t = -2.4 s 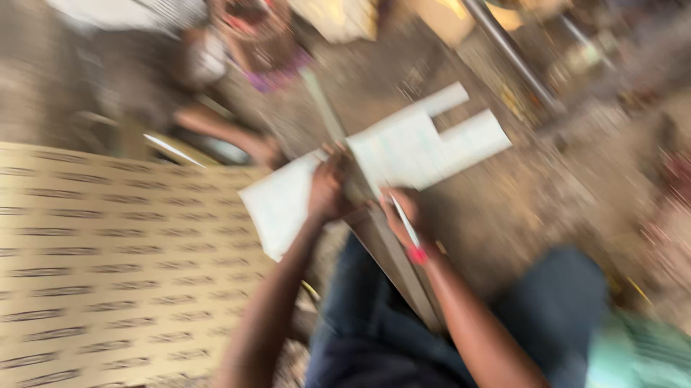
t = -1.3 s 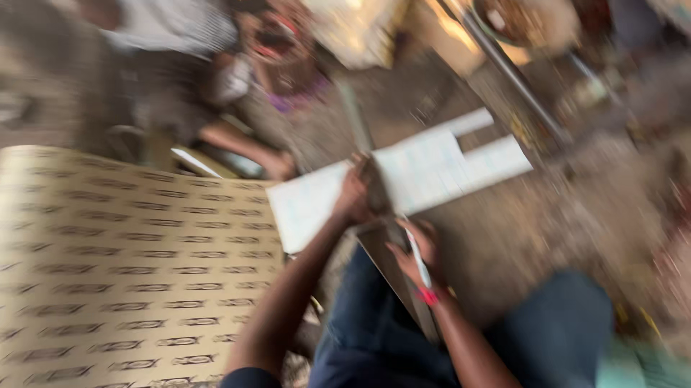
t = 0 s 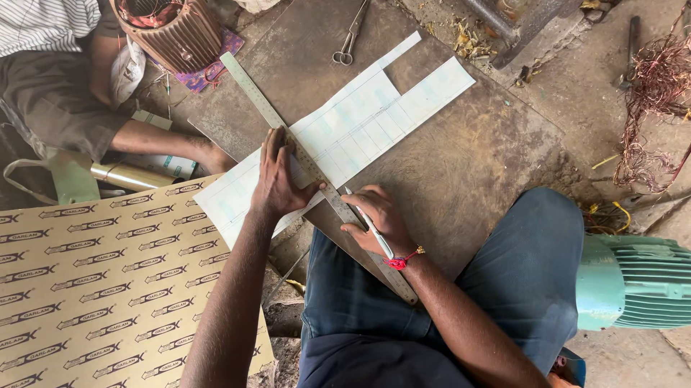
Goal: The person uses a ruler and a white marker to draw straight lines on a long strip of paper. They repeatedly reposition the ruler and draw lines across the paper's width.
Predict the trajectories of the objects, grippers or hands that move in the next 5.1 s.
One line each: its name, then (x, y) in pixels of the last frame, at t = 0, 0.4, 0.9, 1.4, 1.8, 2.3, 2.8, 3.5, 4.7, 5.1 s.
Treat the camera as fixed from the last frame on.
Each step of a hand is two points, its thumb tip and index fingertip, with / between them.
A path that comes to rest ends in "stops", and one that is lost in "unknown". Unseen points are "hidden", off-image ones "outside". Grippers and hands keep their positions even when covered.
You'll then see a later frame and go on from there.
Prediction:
white marker pen: (370, 224) (370, 223) (369, 223) (371, 224) (371, 225) (371, 222) (373, 203) (344, 164) (368, 235) (367, 235)
long white notched paper strip: (337, 140) (337, 140) (337, 140) (337, 140) (337, 140) (337, 140) (337, 140) (337, 140) (342, 140) (350, 136)
left hand: (323, 187)/(290, 140) (324, 186)/(290, 140) (326, 186)/(290, 140) (328, 186)/(291, 139) (328, 185)/(293, 139) (326, 187)/(294, 141) (326, 184)/(296, 142) (328, 182)/(295, 133) (310, 159)/(295, 121) (314, 155)/(289, 116)
right hand: (344, 228)/(344, 198) (346, 227)/(344, 198) (344, 225)/(343, 197) (344, 227)/(343, 197) (343, 228)/(344, 198) (341, 223)/(346, 197) (350, 192)/(347, 189) (320, 158)/(319, 156) (347, 233)/(346, 209) (347, 233)/(346, 209)

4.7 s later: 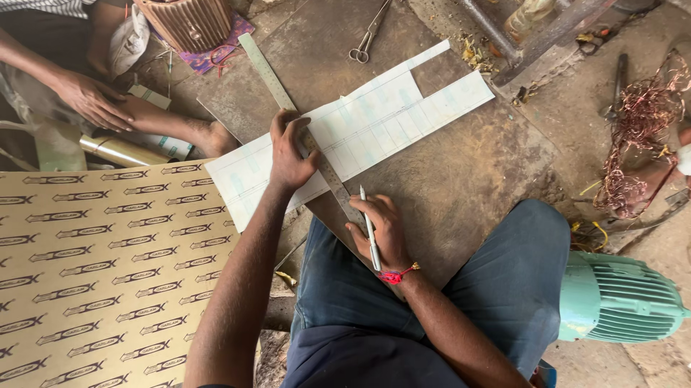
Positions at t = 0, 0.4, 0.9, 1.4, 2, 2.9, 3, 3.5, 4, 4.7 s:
long steel ruler: (324, 167) (324, 166) (325, 166) (331, 162) (334, 152) stops
white marker pen: (370, 228) (370, 228) (370, 229) (377, 226) (381, 223) (381, 223) (381, 223) (381, 223) (382, 216) (387, 190)
long white notched paper strip: (352, 136) (360, 133) (360, 133) (368, 127) stops
left hand: (320, 150)/(309, 111) (325, 147)/(305, 106) (323, 168)/(309, 125) (329, 154)/(309, 116) (337, 163)/(318, 124) stops
right hand: (349, 225)/(352, 202) (350, 225)/(352, 202) (353, 226)/(355, 203) (359, 220)/(362, 197) (362, 217)/(365, 194) (362, 219)/(366, 194) (362, 219)/(365, 195) (363, 219)/(366, 195) (360, 210)/(366, 189) (370, 179)/(366, 178)

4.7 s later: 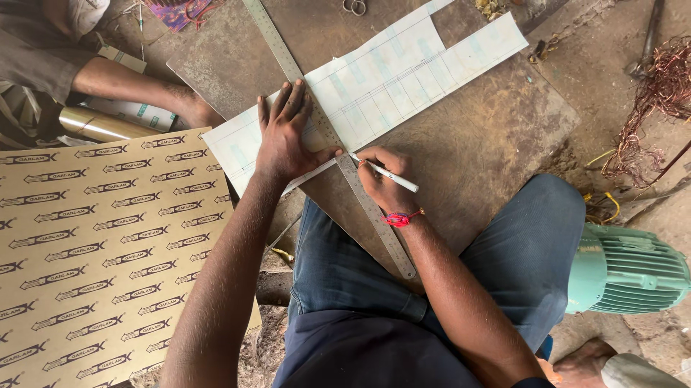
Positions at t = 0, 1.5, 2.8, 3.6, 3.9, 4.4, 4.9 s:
long steel ruler: (328, 131) (325, 132) (309, 141) stops
white marker pen: (384, 172) (373, 205) (370, 217) stops
left hand: (339, 159)/(308, 96) (334, 144)/(308, 95) (314, 160)/(293, 114) (318, 160)/(295, 106) (316, 155)/(296, 103) stops
right hand: (365, 159)/(360, 158) (352, 208)/(356, 178) (347, 221)/(348, 193) stops

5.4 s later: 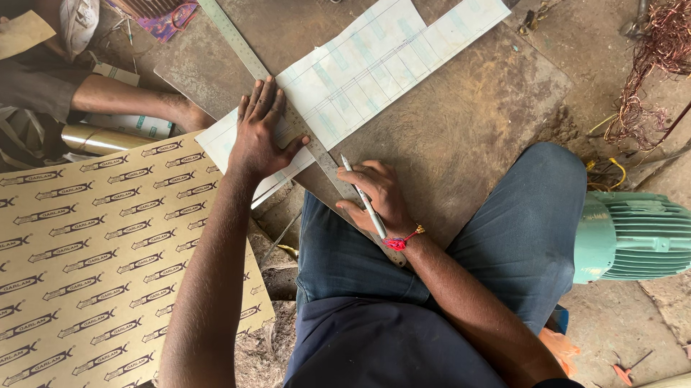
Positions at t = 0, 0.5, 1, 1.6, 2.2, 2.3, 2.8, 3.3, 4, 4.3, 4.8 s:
long steel ruler: (301, 124) (301, 124) (298, 122) (300, 120) (305, 121) (305, 121) (306, 121) (308, 124) (347, 102) stops
white marker pen: (364, 197) (364, 195) (365, 195) (364, 194) (367, 160) (367, 160) (342, 127) (368, 148) (393, 177) (399, 175) (404, 172)
long white notched paper strip: (353, 83) (353, 83) (353, 83) (353, 83) (353, 83) (353, 83) (353, 83) (353, 83) (398, 49) (402, 46) (409, 41)
left hand: (307, 142)/(281, 91) (306, 140)/(282, 90) (307, 140)/(282, 89) (309, 138)/(283, 87) (315, 147)/(285, 86) (315, 147)/(285, 85) (318, 145)/(287, 83) (319, 137)/(287, 79) (340, 90)/(323, 58) (343, 112)/(317, 69) (346, 120)/(320, 73)
right hand: (339, 206)/(340, 175) (339, 205)/(341, 175) (339, 205)/(341, 174) (338, 203)/(342, 173) (348, 154)/(342, 152) (347, 153)/(339, 150) (321, 120)/(315, 115) (337, 135)/(333, 126) (375, 177)/(375, 149) (383, 176)/(382, 150) (387, 174)/(387, 148)

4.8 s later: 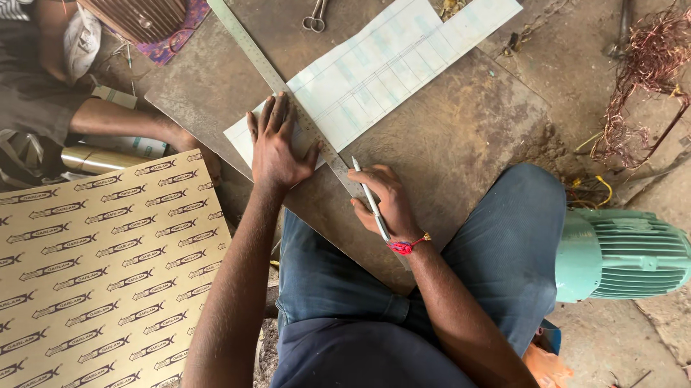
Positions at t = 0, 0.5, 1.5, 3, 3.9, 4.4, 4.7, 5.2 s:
long steel ruler: (313, 133) (314, 129) (318, 132) (320, 146) (317, 164) stops
white marker pen: (370, 198) (371, 196) (373, 162) (362, 191) (361, 199) stops
right hand: (355, 200)/(351, 176) (357, 198)/(353, 172) (352, 153)/(348, 152) (339, 196)/(339, 165) (341, 202)/(337, 175) stops

